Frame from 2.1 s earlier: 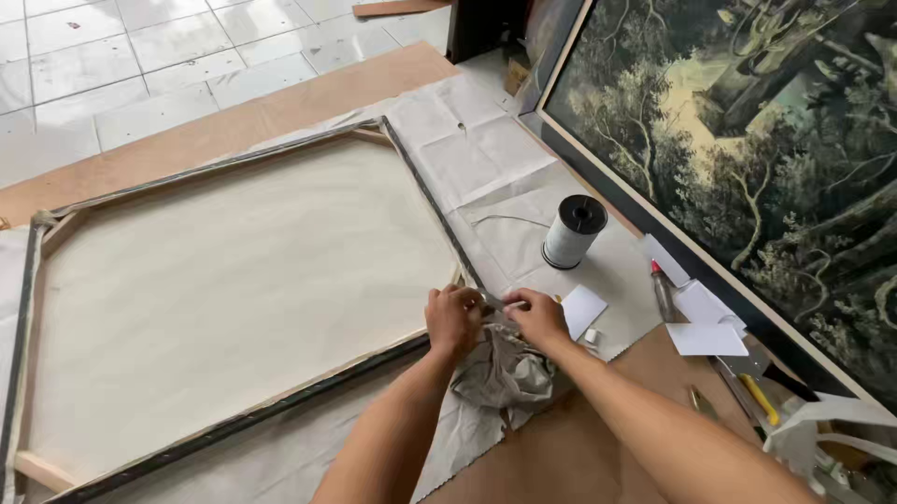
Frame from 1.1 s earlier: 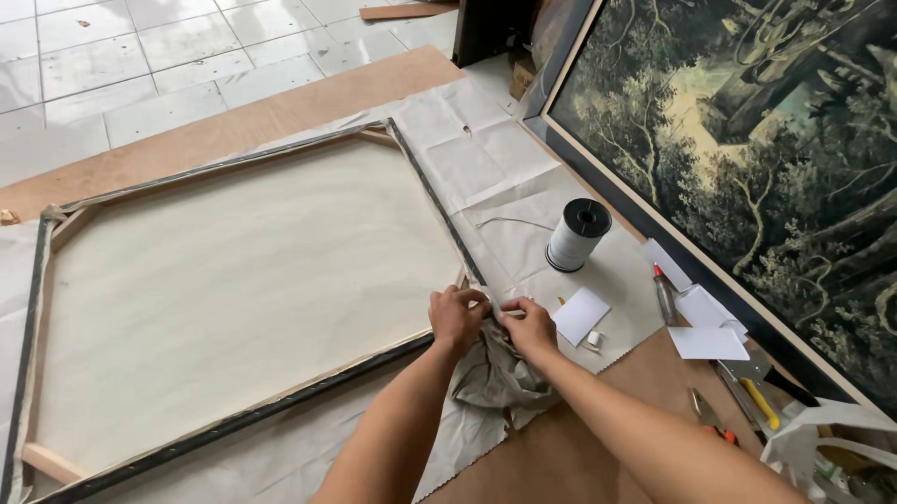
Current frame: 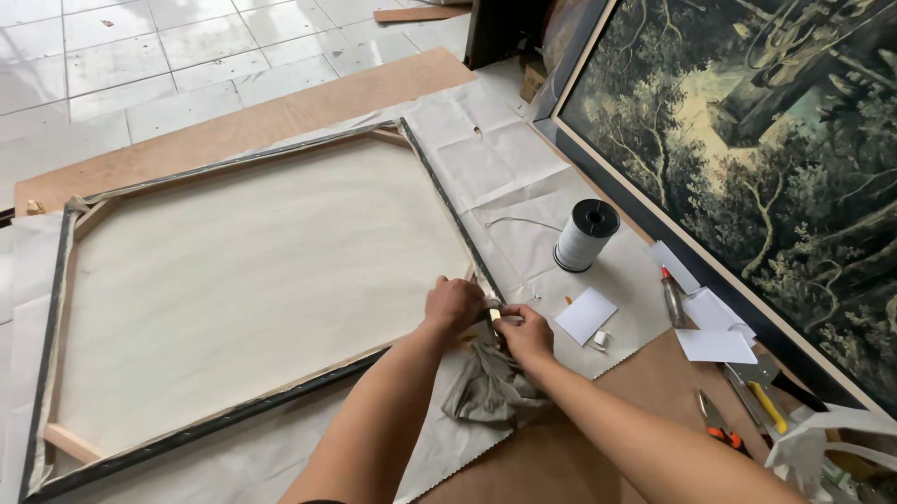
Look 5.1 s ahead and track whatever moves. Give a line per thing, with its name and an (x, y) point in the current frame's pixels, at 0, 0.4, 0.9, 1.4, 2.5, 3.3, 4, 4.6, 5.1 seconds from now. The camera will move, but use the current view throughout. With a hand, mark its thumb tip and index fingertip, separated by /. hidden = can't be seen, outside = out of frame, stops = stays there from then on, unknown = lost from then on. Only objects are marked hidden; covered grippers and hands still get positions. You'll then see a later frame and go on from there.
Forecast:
stretched canvas on wooden frame: (264, 287) (265, 283) (265, 282) (255, 288) (260, 282) (261, 281) (269, 281) (279, 276) (277, 277)
thin metal cutter blade: (495, 318) (484, 320) (471, 324) (511, 294) (454, 325) (416, 344) (371, 359) stops
long narrow strip of canvas: hidden hidden hidden hidden hidden (461, 300) (452, 299) (425, 291) (420, 303)
left hand: (483, 302)/(484, 301) (487, 295)/(487, 287) (478, 284)/(476, 274) (470, 295)/(473, 284) (476, 295)/(479, 290) (440, 310)/(434, 306) (425, 312)/(427, 308) (392, 308)/(389, 308) (375, 348)/(378, 335)
right hand: (497, 325)/(501, 312) (486, 324)/(490, 315) (472, 340)/(477, 328) (508, 311)/(519, 303) (465, 323)/(467, 316) (417, 349)/(423, 338) (370, 368)/(374, 356) (372, 366)/(378, 352) (378, 365)/(384, 354)

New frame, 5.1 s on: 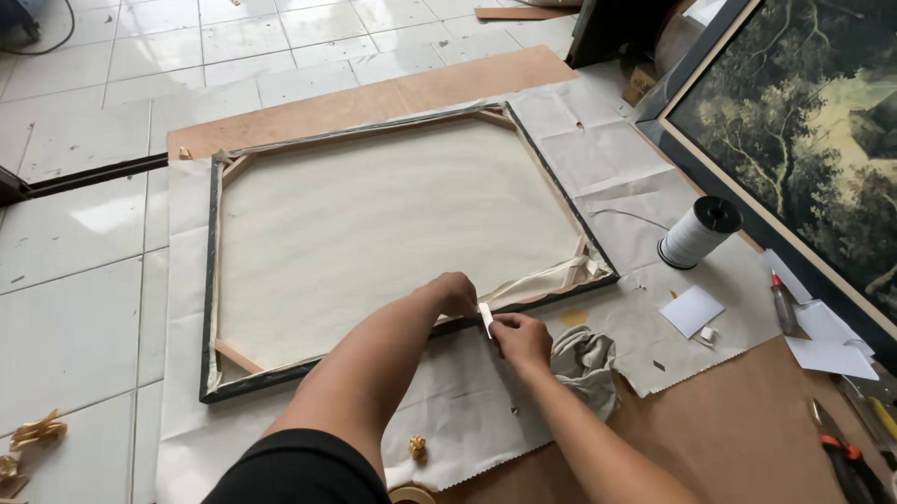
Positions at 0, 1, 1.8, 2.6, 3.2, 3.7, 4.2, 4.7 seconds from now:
stretched canvas on wooden frame: (395, 238) (393, 235) (394, 234) (398, 231) (397, 224) stops
thin metal cutter blade: (486, 319) (482, 316) (477, 320) (484, 328) (459, 321) (433, 332) (428, 334) (387, 358)
long narrow strip of canvas: (524, 279) (520, 278) (518, 283) (526, 282) (516, 282) (499, 291) (487, 299) (472, 287)
left hand: (477, 315)/(479, 305) (471, 307)/(473, 302) (470, 301)/(468, 293) (475, 303)/(480, 295) (473, 290)/(477, 285) (467, 285)/(467, 280) (434, 315)/(442, 307) (431, 304)/(438, 298)
right hand: (492, 328)/(493, 319) (489, 325)/(489, 316) (479, 329)/(480, 322) (488, 340)/(491, 333) (464, 321)/(465, 315) (439, 331)/(438, 327) (429, 335)/(431, 328) (386, 351)/(385, 344)

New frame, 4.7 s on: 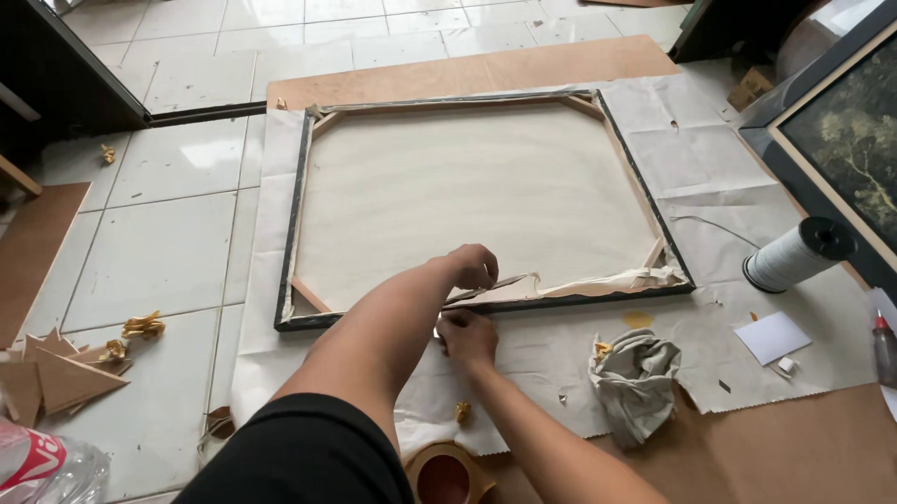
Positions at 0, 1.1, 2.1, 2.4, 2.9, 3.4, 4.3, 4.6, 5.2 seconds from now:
stretched canvas on wooden frame: (474, 200) (498, 199) stops
thin metal cutter blade: (439, 330) (523, 310) (456, 336) (438, 347) (479, 329) (472, 328) (453, 338) (444, 346) (436, 354)
long narrow strip of canvas: (533, 277) (578, 249) (576, 244) stops
left hand: (488, 286)/(496, 281) (495, 321)/(495, 305) (506, 287)/(510, 285) (504, 279)/(504, 275) (454, 331)/(456, 318) (446, 325)/(451, 318) (444, 321)/(450, 317) (448, 329)/(454, 314) (442, 324)/(448, 317)
right hand: (439, 324)/(438, 317) (528, 317)/(530, 311) (461, 339)/(461, 331) (439, 351)/(441, 342) (483, 331)/(484, 322) (472, 333)/(475, 323) (455, 340)/(454, 332) (446, 348)/(448, 339) (443, 363)/(443, 351)

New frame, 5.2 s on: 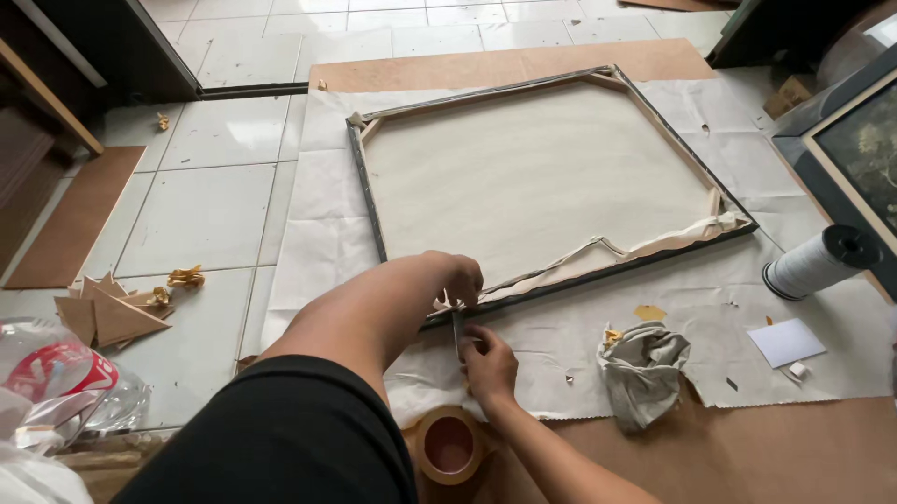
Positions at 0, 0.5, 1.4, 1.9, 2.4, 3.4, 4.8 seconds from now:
stretched canvas on wooden frame: (535, 188) (536, 187) (532, 186) (534, 187) (532, 185) (536, 187) (501, 161)
thin metal cutter blade: (458, 332) (449, 328) (440, 331) (448, 327) (430, 338) (511, 268) (623, 310)
long narrow strip of canvas: (598, 239) (592, 245) (584, 265) (586, 265) (586, 265) (606, 251) (596, 189)
left hand: (466, 305)/(472, 300) (465, 292)/(468, 291) (458, 280)/(459, 280) (455, 278)/(455, 279) (457, 278)/(456, 276) (392, 318)/(428, 291) (599, 318)/(603, 309)
right hand: (465, 341)/(465, 330) (454, 329)/(453, 318) (445, 344)/(444, 334) (454, 333)/(452, 326) (435, 349)/(436, 340) (505, 287)/(506, 278) (625, 324)/(626, 321)

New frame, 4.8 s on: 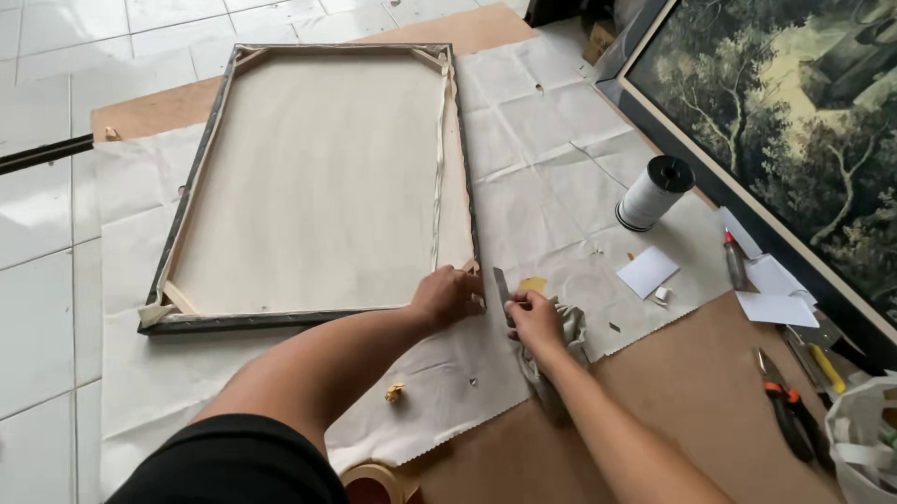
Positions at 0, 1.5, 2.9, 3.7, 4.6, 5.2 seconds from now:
thin metal cutter blade: (502, 291) (477, 313) (468, 320) (440, 321) (448, 321) (429, 316)
left hand: (480, 309)/(482, 298) (470, 291)/(474, 284) (466, 291)/(466, 285) (460, 275)/(460, 268) (463, 273)/(462, 265) (461, 263)/(461, 256)
right hand: (507, 305)/(509, 300) (475, 324)/(476, 322) (467, 321)/(470, 312) (443, 333)/(447, 319) (454, 330)/(454, 319) (433, 321)/(433, 308)

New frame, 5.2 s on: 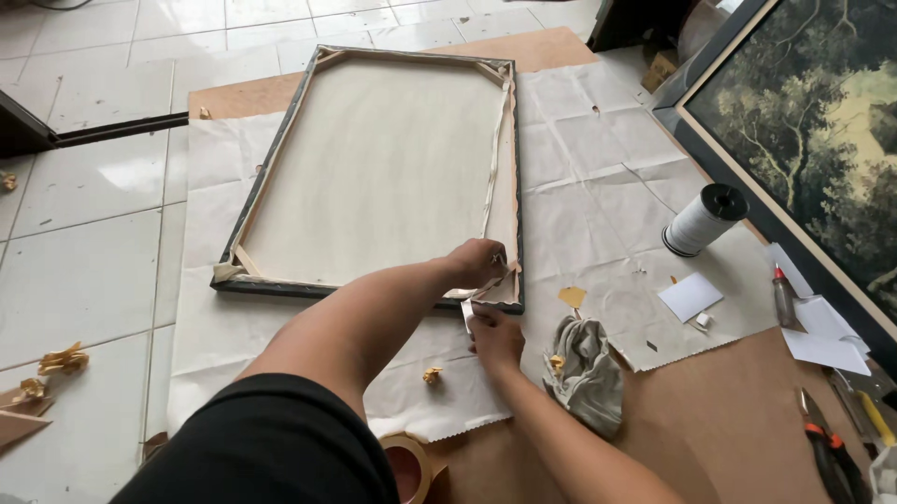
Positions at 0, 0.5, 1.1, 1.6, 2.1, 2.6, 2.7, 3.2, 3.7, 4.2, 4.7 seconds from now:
stretched canvas on wooden frame: (392, 171) (392, 170) (392, 170) (433, 173) stops
thin metal cutter blade: (468, 316) (442, 316) (511, 288) (542, 293) (534, 293) (520, 294) (515, 295) (480, 303) (440, 322) (432, 311) (410, 314)
long narrow strip of canvas: (492, 179) (492, 174) (483, 183) (524, 171) (526, 168) (528, 163) (529, 163) (530, 158) (528, 150) (482, 158) (479, 160)
left hand: (505, 270)/(505, 264) (501, 255)/(501, 254) (421, 303)/(424, 294) (515, 287)/(515, 275) (525, 273)/(528, 267) (533, 276)/(539, 268) (533, 274)/(540, 266) (535, 266)/(540, 259) (530, 242)/(533, 234) (431, 291)/(430, 271) (426, 281)/(426, 279)
right hand: (472, 322)/(473, 309) (443, 321)/(447, 309) (512, 302)/(512, 299) (538, 301)/(547, 295) (534, 304)/(538, 293) (524, 298)/(525, 287) (520, 298)/(519, 289) (482, 306)/(484, 297) (440, 318)/(442, 307) (434, 322)/(439, 310) (413, 326)/(416, 314)

